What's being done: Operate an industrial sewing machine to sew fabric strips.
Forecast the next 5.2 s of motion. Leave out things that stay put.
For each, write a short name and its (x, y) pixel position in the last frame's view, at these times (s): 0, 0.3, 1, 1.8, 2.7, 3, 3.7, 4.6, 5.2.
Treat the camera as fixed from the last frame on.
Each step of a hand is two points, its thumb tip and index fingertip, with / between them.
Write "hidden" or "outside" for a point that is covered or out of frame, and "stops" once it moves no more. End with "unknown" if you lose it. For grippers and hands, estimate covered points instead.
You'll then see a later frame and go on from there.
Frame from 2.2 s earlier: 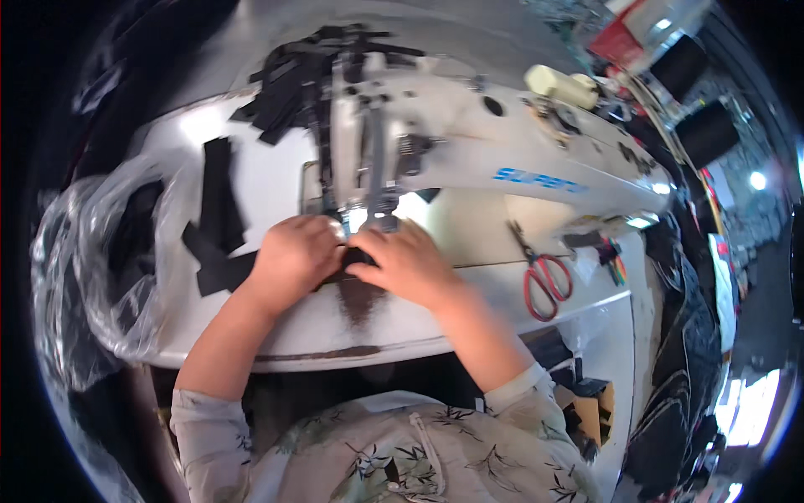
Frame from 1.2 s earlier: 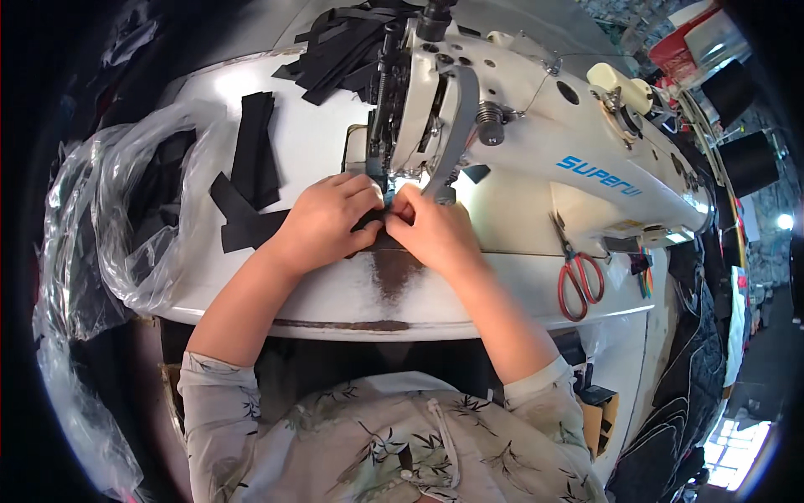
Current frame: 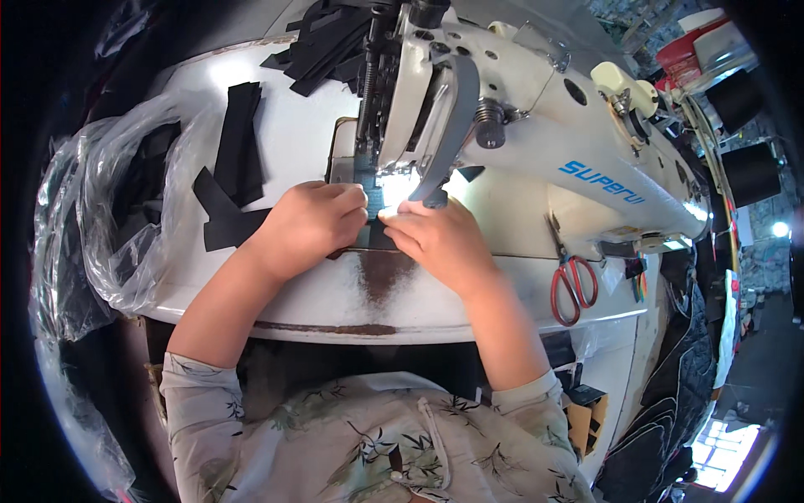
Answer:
black fabric strip: (372, 204) (369, 188) (367, 177) (301, 186) (300, 177) (299, 168) (349, 188) (350, 193) (357, 241)
left hand: (351, 226)/(345, 222) (346, 210)/(345, 203) (349, 192)/(351, 184) (351, 226)/(375, 206) (345, 217)/(365, 199) (342, 203)/(363, 187) (323, 186)/(335, 169) (257, 116)/(257, 102) (329, 230)/(354, 210)
right hand: (393, 234)/(388, 219) (395, 227)/(385, 206) (393, 221)/(388, 197) (399, 218)/(391, 201) (400, 220)/(388, 201) (401, 219)/(390, 199) (383, 234)/(378, 201) (358, 236)/(346, 204) (378, 278)/(376, 270)

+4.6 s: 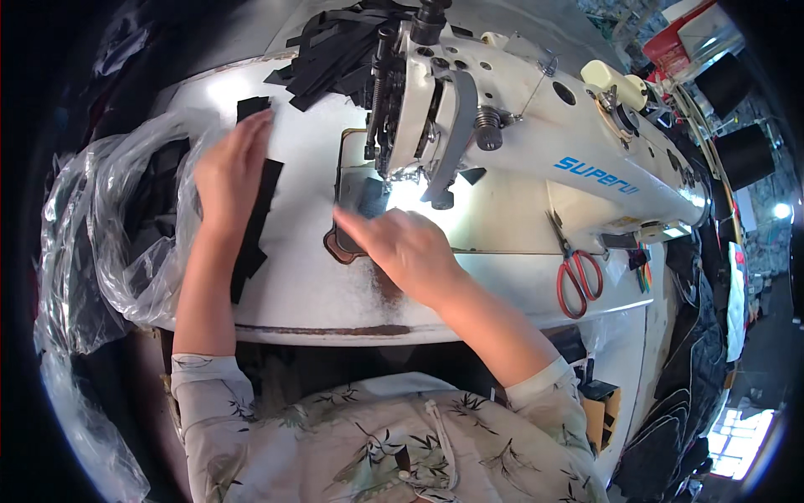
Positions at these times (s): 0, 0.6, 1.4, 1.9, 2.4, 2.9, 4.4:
black fabric strip: (359, 201) (368, 247) (373, 221) (374, 220) (393, 213) (414, 194) (349, 63)
left hand: (267, 130)/(266, 116) (341, 237)/(364, 216) (344, 205)/(369, 183) (343, 206)/(369, 185) (346, 217)/(368, 195) (366, 231)/(373, 211) (351, 91)/(334, 72)
right hand: (369, 242)/(357, 212) (390, 281)/(388, 274) (386, 258)/(383, 255) (390, 256)/(383, 247) (419, 230)/(423, 211) (462, 200)/(461, 181) (433, 219)/(443, 185)

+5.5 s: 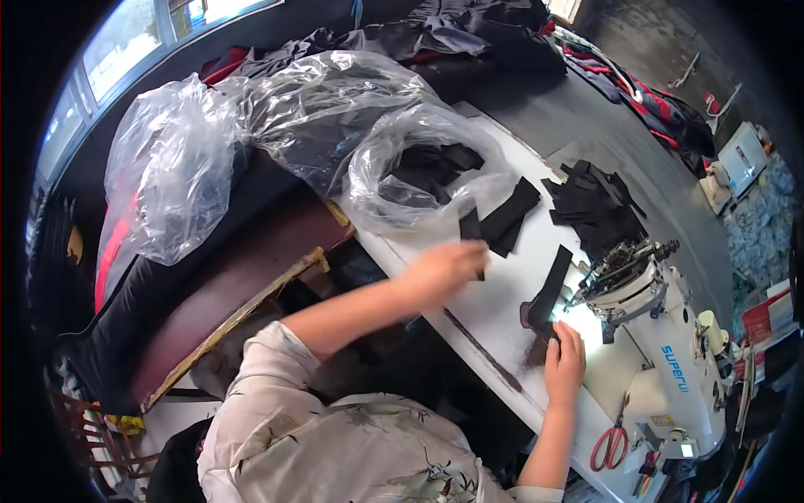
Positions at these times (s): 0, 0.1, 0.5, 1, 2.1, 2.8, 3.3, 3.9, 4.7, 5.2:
bunch of small black fabric pieces: (421, 174) (421, 174) (423, 177) (409, 122) (408, 39) (446, 67) (537, 304) (607, 366) (616, 368) (617, 363)
left hand: (465, 279)/(486, 258) (433, 211)/(454, 196) (403, 217)/(419, 181) (419, 133)/(401, 112) (429, 24)/(410, 25) (448, 24)/(436, 29) (532, 270)/(521, 254) (590, 377)/(585, 320) (568, 389)/(594, 364) (541, 345)/(552, 335)
right hand: (554, 341)/(556, 326) (552, 340)/(554, 326) (550, 341)/(553, 327) (548, 339)/(551, 329) (545, 341)/(547, 333) (519, 210)/(479, 204) (547, 326)/(542, 317) (613, 385)/(633, 380) (577, 388)/(576, 378) (590, 378)/(607, 362)

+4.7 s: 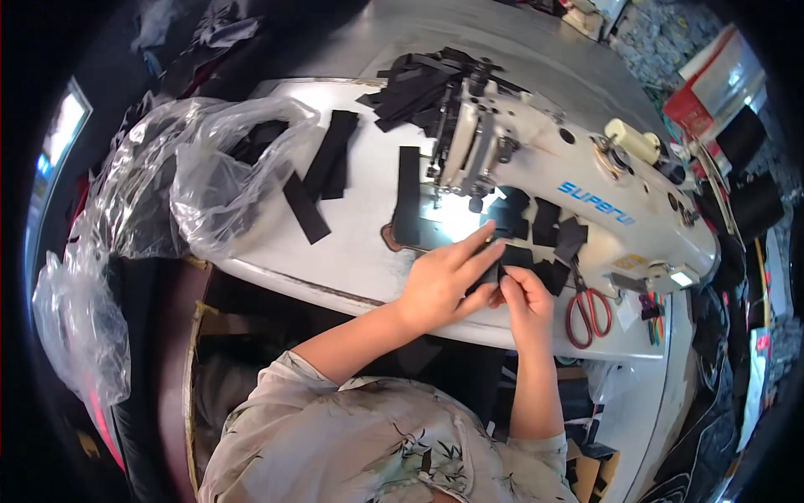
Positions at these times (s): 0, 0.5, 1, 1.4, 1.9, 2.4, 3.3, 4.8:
black fabric strip: (407, 196) (407, 196) (419, 206) (424, 205) (424, 204) (424, 203) (432, 203) (430, 198)
small black fabric patch: hidden (509, 251) (445, 270) (428, 245) (427, 250) (426, 252) (431, 234) (426, 234)
left hand: (488, 287)/(498, 247) (426, 259)/(431, 242) (406, 247)/(415, 224) (418, 263)/(421, 215) (417, 254)/(421, 225) (413, 248)/(422, 227) (412, 223)/(422, 209) (422, 226)/(421, 219)
right hand: (501, 279)/(496, 269) (516, 259)/(524, 234) (447, 279)/(460, 260) (427, 241)/(439, 230) (437, 251)/(437, 234) (436, 253)/(436, 236) (440, 238)/(437, 219) (437, 239)/(441, 233)

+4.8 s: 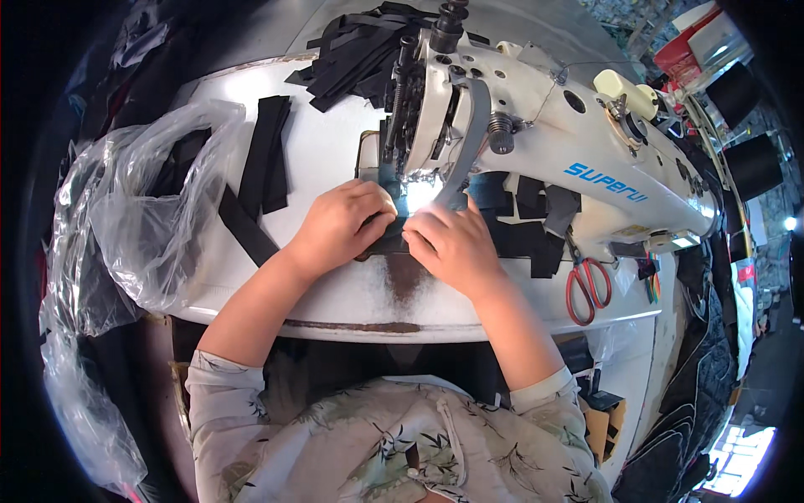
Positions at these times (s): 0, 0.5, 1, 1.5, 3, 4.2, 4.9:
black fabric strip: (392, 189) (394, 196) (394, 206) (394, 205) (389, 190) (329, 182) (395, 257)
left hand: (387, 221)/(385, 213) (388, 233)/(387, 219) (380, 235)/(383, 227) (378, 237)/(381, 227) (366, 205)/(381, 190) (368, 207)/(389, 193) (382, 243)/(394, 221)
right hand: (408, 233)/(412, 226) (409, 230)/(416, 214) (409, 233)/(409, 222) (412, 234)/(410, 227) (409, 235)/(410, 211) (413, 234)/(413, 206) (418, 233)/(416, 214)

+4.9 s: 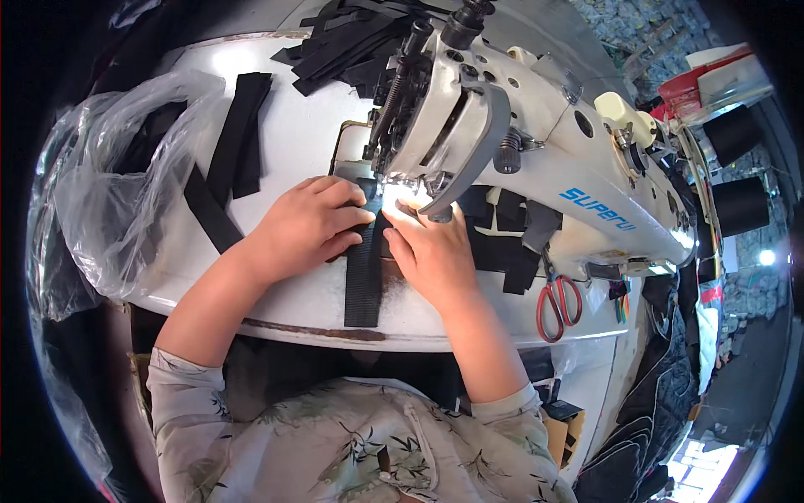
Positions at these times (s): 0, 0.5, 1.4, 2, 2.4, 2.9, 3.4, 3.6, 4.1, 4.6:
black fabric strip: (364, 258) (363, 238) (383, 207) (362, 181) (365, 178) (373, 166) hidden hidden hidden hidden
black fabric strip: (237, 135) (237, 135) (237, 135) (237, 135) (237, 135) (237, 135) (237, 135) (229, 123) (309, 155) (354, 196)
left hand: (352, 242)/(367, 220) (351, 218)/(364, 194) (359, 242)/(375, 221) (344, 206)/(368, 189) (348, 191)/(360, 175) (362, 176)/(349, 162) (252, 137)/(231, 122) (227, 147)/(203, 138) (283, 147)/(286, 125) (335, 211)/(340, 196)
right hand: (391, 234)/(390, 214) (391, 235)/(388, 212) (402, 223)/(421, 193) (431, 214)/(436, 191) (429, 211)/(435, 188) (425, 213)/(448, 180) (408, 218)/(429, 196) (406, 216)/(421, 202) (452, 229)/(452, 211) (470, 257)/(482, 233)

